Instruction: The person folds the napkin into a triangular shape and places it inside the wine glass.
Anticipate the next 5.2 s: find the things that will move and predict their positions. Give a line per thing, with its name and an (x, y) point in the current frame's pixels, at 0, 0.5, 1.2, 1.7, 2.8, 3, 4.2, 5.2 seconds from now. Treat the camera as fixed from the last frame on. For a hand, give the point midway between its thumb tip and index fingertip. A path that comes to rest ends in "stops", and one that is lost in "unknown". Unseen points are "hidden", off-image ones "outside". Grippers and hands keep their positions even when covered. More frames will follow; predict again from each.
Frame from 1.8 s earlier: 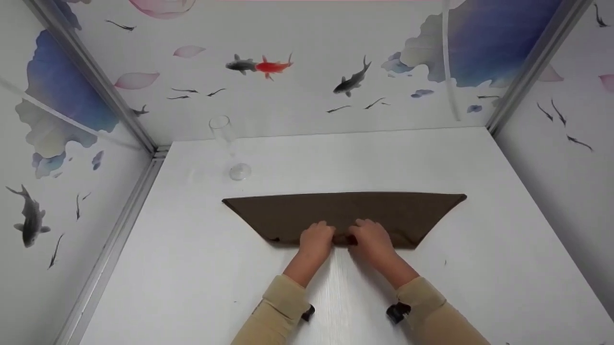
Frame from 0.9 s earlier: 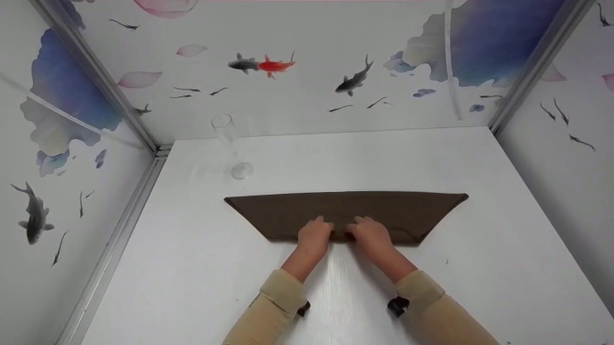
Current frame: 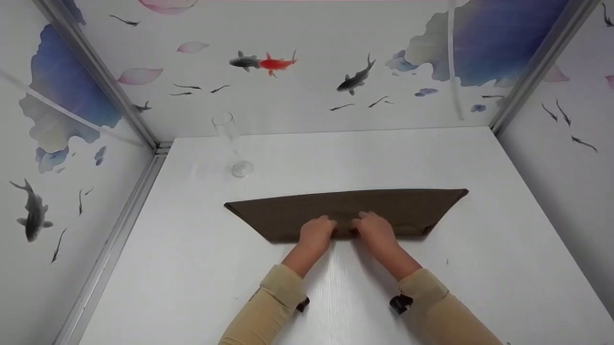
right hand: (361, 232) (359, 230) (359, 228) (360, 235) (376, 232) (377, 231) (381, 229) (369, 229)

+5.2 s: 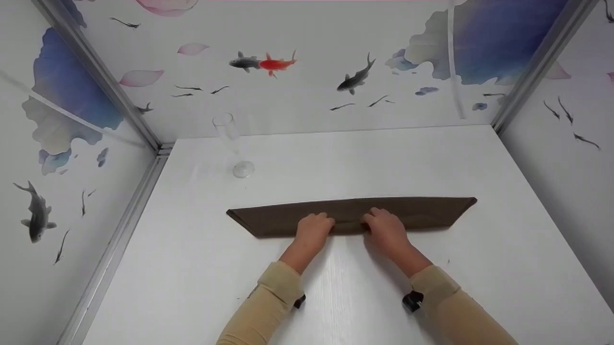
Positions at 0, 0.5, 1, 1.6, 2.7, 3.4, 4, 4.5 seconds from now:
left hand: (331, 229) (331, 228) (327, 229) (326, 227) (326, 225) (308, 225) (296, 220) (296, 221)
right hand: (370, 228) (371, 227) (368, 224) (368, 225) (374, 222) (392, 218) (406, 216) (389, 220)

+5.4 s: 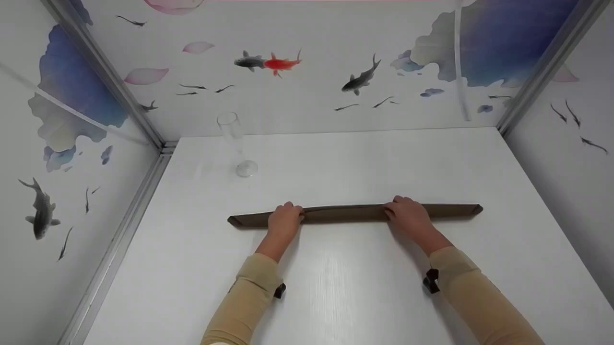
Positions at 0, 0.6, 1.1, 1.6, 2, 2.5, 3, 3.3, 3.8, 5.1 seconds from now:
brown cloth napkin: (352, 213) (352, 210) (353, 209) (349, 210) (341, 210) (339, 210) (345, 206) (345, 208) (351, 209) (355, 210)
left hand: (307, 217) (305, 211) (306, 210) (306, 210) (307, 211) (321, 209) (343, 208) stops
right hand: (390, 212) (390, 210) (389, 207) (360, 209) (348, 209) (347, 210) (349, 209) (351, 209) (365, 210) unknown

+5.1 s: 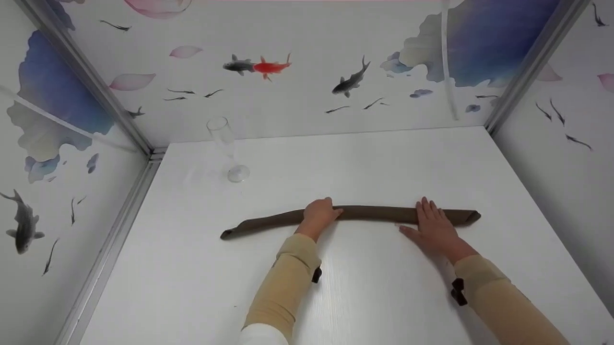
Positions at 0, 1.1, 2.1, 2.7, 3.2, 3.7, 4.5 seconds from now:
left hand: (341, 211) (340, 210) (332, 213) (310, 215) (283, 217) (285, 218) (325, 215)

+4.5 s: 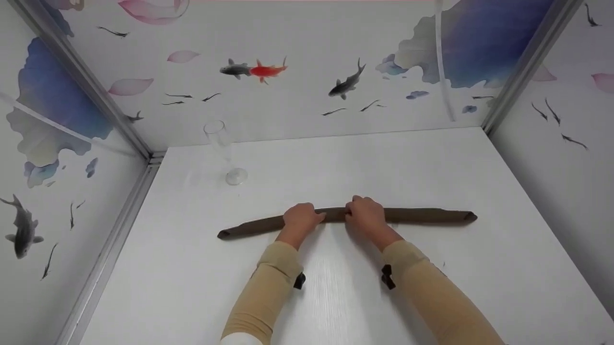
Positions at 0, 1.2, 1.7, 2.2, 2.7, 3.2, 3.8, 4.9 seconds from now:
brown cloth napkin: (339, 215) (341, 215) (341, 216) (340, 214) (341, 197) (342, 174) (342, 150) (354, 173)
left hand: (323, 216) (337, 213) (337, 215) (336, 212) (338, 196) (342, 173) (338, 152) (333, 141)
right hand: (352, 216) (353, 214) (354, 217) (352, 214) (353, 196) (353, 175) (355, 151) (352, 139)

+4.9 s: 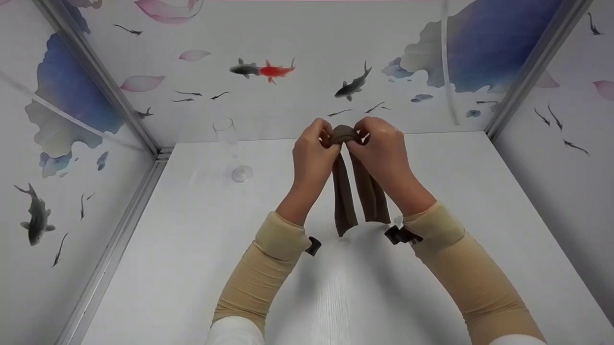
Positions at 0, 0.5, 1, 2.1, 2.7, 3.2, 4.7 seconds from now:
brown cloth napkin: (359, 171) (356, 170) (352, 173) (336, 175) (338, 175) (342, 179) (347, 170)
left hand: (339, 139) (336, 136) (339, 137) (326, 134) (334, 130) (339, 132) (308, 147)
right hand: (358, 138) (353, 141) (352, 142) (345, 162) (343, 176) (342, 181) (354, 174)

